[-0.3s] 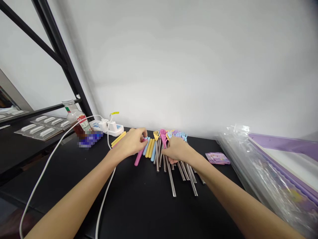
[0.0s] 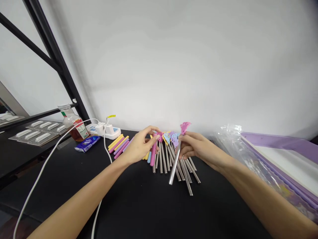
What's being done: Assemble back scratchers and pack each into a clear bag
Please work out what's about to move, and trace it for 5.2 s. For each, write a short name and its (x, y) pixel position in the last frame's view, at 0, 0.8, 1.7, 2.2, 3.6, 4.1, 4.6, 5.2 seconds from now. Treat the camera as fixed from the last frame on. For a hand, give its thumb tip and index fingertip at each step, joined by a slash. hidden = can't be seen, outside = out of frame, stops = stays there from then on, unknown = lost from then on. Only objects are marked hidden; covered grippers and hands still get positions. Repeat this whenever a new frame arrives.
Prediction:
pink plastic handle: (154, 152) (175, 165) (176, 165) (172, 169) (179, 161) (170, 162) (174, 159) (161, 150)
telescopic metal rod with pink claw: (178, 153) (218, 151) (221, 166) (224, 171) (202, 165) (196, 167) (208, 161) (214, 156)
left hand: (161, 136)/(161, 133) (180, 167)/(180, 164) (181, 170)/(180, 169) (184, 174)/(175, 182) (177, 164)/(172, 162) (175, 165)/(168, 169) (174, 160)/(167, 160) (172, 153)/(164, 156)
right hand: (176, 137)/(176, 144) (215, 143)/(214, 146) (201, 165)/(204, 166) (199, 171)/(201, 170) (205, 167)/(204, 175) (199, 169)/(199, 174) (201, 155)/(200, 157) (213, 154)/(213, 156)

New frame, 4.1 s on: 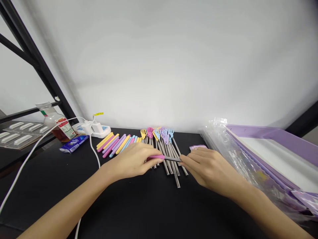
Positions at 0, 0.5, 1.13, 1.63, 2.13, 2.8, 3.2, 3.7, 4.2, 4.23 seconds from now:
pink plastic handle: (155, 157) (158, 153) (145, 146) (137, 140) hidden hidden hidden hidden hidden hidden
telescopic metal rod with pink claw: (177, 160) (184, 153) (189, 148) (199, 137) (210, 136) (220, 131) (227, 130) (198, 138) (195, 139) (195, 137)
left hand: (162, 160)/(156, 165) (161, 155)/(156, 156) (159, 149)/(152, 152) (142, 141)/(141, 142) (137, 135)/(135, 137) (130, 132)/(130, 135) (132, 132)/(131, 132) (150, 143)/(148, 145) (166, 148)/(165, 147) (166, 148)/(165, 148)
right hand: (185, 162)/(186, 167) (187, 148)/(186, 151) (197, 147)/(198, 149) (234, 132)/(236, 133) (251, 133)/(256, 134) (295, 126)/(310, 126) (309, 123)/(313, 127) (224, 133)/(228, 141) (209, 130)/(209, 139) (209, 130)/(207, 138)

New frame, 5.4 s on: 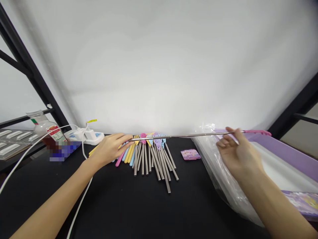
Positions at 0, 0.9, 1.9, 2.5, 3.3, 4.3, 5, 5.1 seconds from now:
pink plastic handle: hidden (157, 150) (117, 142) hidden hidden (148, 165) (183, 166) (190, 167)
telescopic metal rod with pink claw: (199, 135) (178, 146) (206, 134) (185, 142) (173, 153) (162, 131) (189, 128) (197, 130)
left hand: (131, 143)/(131, 140) (154, 153)/(155, 149) (125, 141)/(123, 142) (148, 150)/(148, 152) (158, 155)/(156, 156) (158, 152)/(159, 158) (193, 155)/(190, 157) (201, 156)/(198, 158)
right hand: (233, 129)/(229, 131) (178, 142)/(178, 144) (249, 124)/(248, 129) (188, 139)/(187, 149) (173, 151)/(175, 151) (213, 148)/(215, 145) (216, 148)/(220, 145) (216, 150)/(220, 147)

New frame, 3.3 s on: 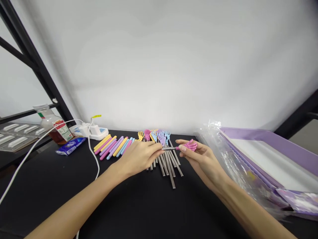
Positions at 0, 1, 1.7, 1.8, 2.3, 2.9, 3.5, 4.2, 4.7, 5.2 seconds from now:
pink plastic handle: hidden (154, 160) (189, 162) (196, 162) (196, 163) (150, 147) (151, 167) (208, 157) (205, 164) (203, 160)
telescopic metal rod with pink claw: (179, 148) (167, 126) (195, 124) (204, 126) (201, 125) (150, 112) (181, 139) (179, 149) (181, 163) (179, 154)
clear plastic bag: hidden hidden hidden hidden (230, 157) (170, 137) (168, 174) (147, 137) (141, 137) (146, 139)
left hand: (163, 150)/(161, 151) (164, 147)/(164, 153) (200, 150)/(196, 153) (207, 152)/(203, 154) (205, 151)/(203, 153) (165, 128)/(160, 131) (176, 151)/(180, 165) (143, 124)/(144, 133) (138, 123)/(143, 132) (157, 133)/(158, 130)
right hand: (179, 146)/(181, 147) (218, 145)/(220, 142) (221, 145)/(226, 142) (222, 147)/(226, 144) (236, 143)/(236, 141) (183, 152)/(189, 135) (188, 142)/(180, 144) (185, 153)/(184, 159) (186, 165)/(187, 168) (186, 157)/(181, 157)

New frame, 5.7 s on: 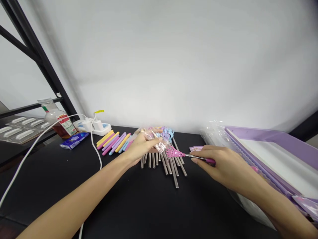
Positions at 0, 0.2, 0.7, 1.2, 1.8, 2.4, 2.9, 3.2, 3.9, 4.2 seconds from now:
pink plastic handle: (212, 161) (211, 161) (211, 163) (217, 161) (212, 163) (208, 165) (210, 164) (248, 164) (202, 164) (190, 163)
telescopic metal rod with pink claw: (185, 155) (185, 154) (184, 158) (189, 157) (186, 159) (182, 161) (183, 160) (181, 155) (178, 154) (165, 147)
left hand: (165, 138)/(164, 131) (165, 138)/(166, 133) (163, 135)/(165, 131) (168, 149)/(163, 137) (169, 146)/(163, 138) (166, 144)/(161, 137) (169, 148)/(165, 142) (170, 146)/(165, 142) (175, 147)/(170, 147) (172, 142)/(167, 143)
right hand: (195, 157)/(189, 157) (194, 157)/(187, 156) (194, 162)/(187, 163) (199, 160)/(196, 164) (198, 160)/(192, 162) (194, 162)/(189, 165) (195, 162)/(187, 162) (195, 158)/(186, 155) (186, 158)/(180, 158) (185, 164)/(182, 152)

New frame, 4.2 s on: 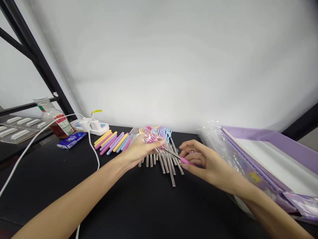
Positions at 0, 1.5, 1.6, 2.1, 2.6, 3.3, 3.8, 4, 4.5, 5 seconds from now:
pink plastic handle: (186, 162) (164, 152) (165, 153) (163, 152) (163, 154) (162, 151) (164, 152) (164, 153) stops
telescopic metal rod with pink claw: (162, 147) (138, 128) (139, 128) (139, 126) (143, 125) (144, 127) (143, 126) (145, 125) (147, 124) (148, 125)
clear plastic bag: (148, 138) (145, 135) (147, 136) (149, 137) (152, 138) (155, 142) (153, 138) (153, 137) (155, 138) (154, 135)
left hand: (168, 141)/(164, 143) (176, 157)/(174, 149) (176, 155)/(171, 149) (175, 160)/(170, 146) (173, 147)/(167, 143) (169, 149)/(166, 142) (174, 156)/(170, 145) (171, 156)/(168, 144) (173, 162)/(170, 150) (176, 173)/(174, 148)
right hand: (182, 163)/(179, 151) (174, 166)/(175, 152) (174, 168)/(174, 154) (173, 170)/(177, 168) (171, 172)/(181, 161) (189, 167)/(178, 158) (185, 173)/(174, 174) (182, 173)/(173, 176) (172, 171)/(179, 173) (171, 172)/(187, 165)

